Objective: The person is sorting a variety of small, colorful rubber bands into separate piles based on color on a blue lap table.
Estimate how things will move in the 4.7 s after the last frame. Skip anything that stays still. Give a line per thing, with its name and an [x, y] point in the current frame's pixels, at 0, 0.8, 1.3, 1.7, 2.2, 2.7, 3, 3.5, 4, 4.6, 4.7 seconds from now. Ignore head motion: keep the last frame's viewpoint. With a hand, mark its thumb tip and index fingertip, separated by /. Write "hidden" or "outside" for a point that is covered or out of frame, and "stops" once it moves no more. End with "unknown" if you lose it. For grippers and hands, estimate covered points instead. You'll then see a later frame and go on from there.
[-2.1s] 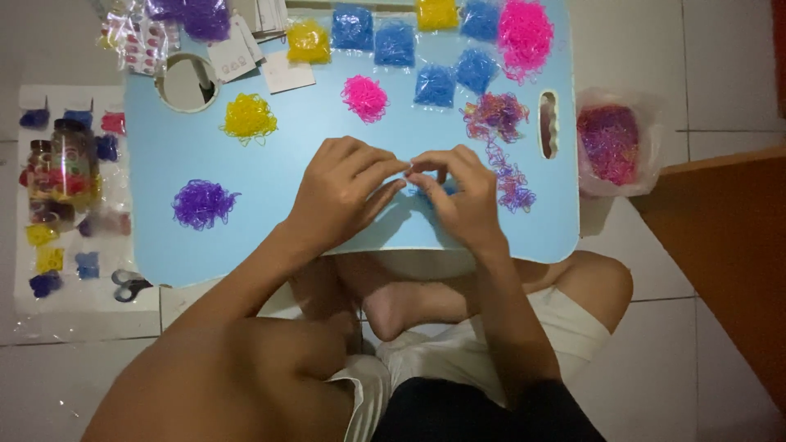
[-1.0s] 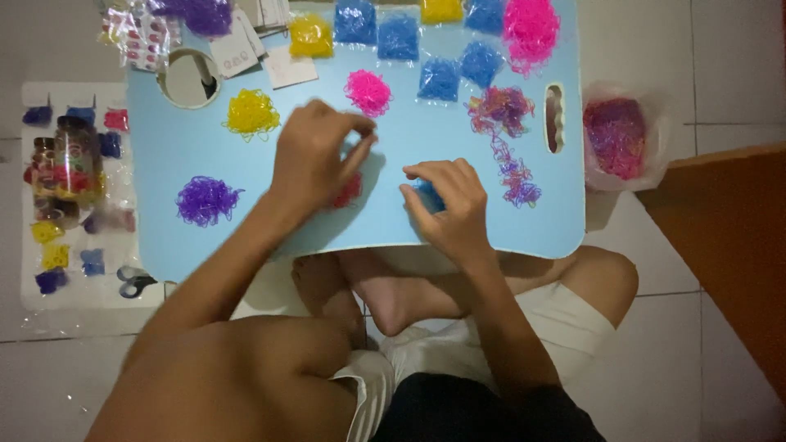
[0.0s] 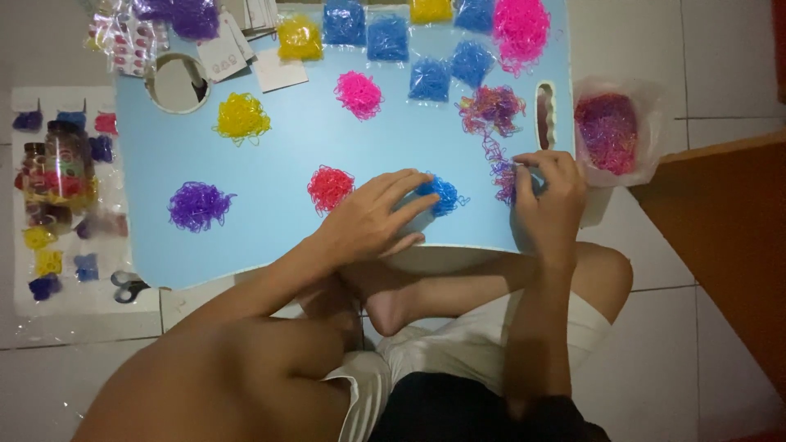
left hand: [422, 234]/[437, 196] [417, 230]/[427, 204] [415, 222]/[425, 205] [416, 220]/[424, 207] stops
right hand: [523, 167]/[516, 159] [513, 129]/[510, 123] [517, 132]/[516, 128] [506, 130]/[506, 126] [519, 133]/[517, 132] [521, 130]/[516, 129] [523, 129]/[518, 126] [526, 131]/[521, 130] [525, 135]/[522, 134] [525, 136]/[513, 133] [526, 136]/[515, 133]

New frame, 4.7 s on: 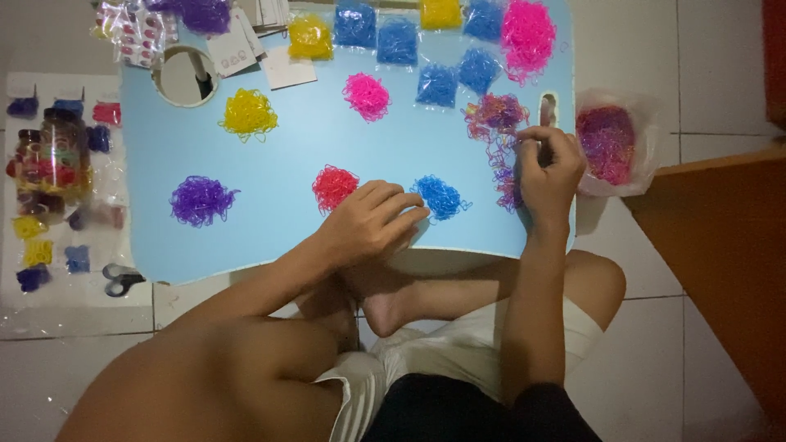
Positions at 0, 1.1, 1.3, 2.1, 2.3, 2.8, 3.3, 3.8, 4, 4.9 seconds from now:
purple rubber band: hidden hidden hidden hidden hidden hidden [479, 164] [367, 186] hidden hidden
left hand: [417, 222]/[424, 210] [408, 205]/[413, 185] [398, 191]/[399, 165] [370, 191]/[359, 164] [364, 185]/[357, 174] [363, 183]/[355, 160] [334, 164]/[341, 145] [378, 201]/[375, 171] [380, 200]/[382, 178] [368, 185]/[369, 181]
right hand: [532, 142]/[521, 139] [490, 164]/[483, 157] [455, 196]/[463, 169] [419, 165]/[423, 161] [486, 160]/[481, 158] [507, 166]/[510, 160] [479, 162]/[478, 163] [427, 164]/[420, 163] [490, 159]/[486, 157] [501, 162]/[499, 160]

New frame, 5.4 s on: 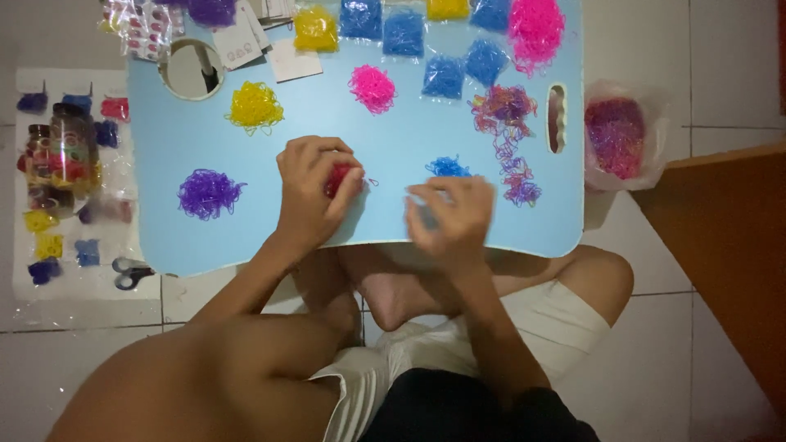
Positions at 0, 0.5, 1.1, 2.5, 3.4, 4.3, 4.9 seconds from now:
purple rubber band: [371, 182] [238, 181] hidden hidden hidden hidden hidden
small thin rubber band: hidden hidden hidden [528, 171] [380, 196] [372, 190] hidden
left hand: [361, 165]/[359, 168] [225, 173]/[215, 178] [365, 198]/[362, 150] [372, 195]/[371, 168] [375, 195]/[377, 194] [367, 183]/[368, 184] [291, 126]/[284, 112]
right hand: [410, 193]/[407, 189] [382, 200]/[382, 178] [380, 198]/[380, 188] [534, 167]/[530, 168] [379, 197]/[387, 193] [378, 189]/[377, 190] [374, 192]/[375, 193]

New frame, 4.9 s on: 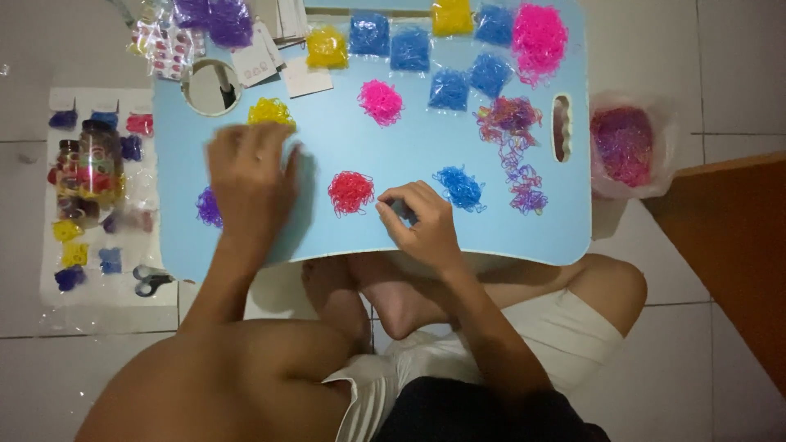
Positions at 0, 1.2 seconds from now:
left hand: [298, 140]/[291, 127] [371, 207]/[372, 180]
right hand: [378, 202]/[379, 203] [550, 121]/[550, 102]

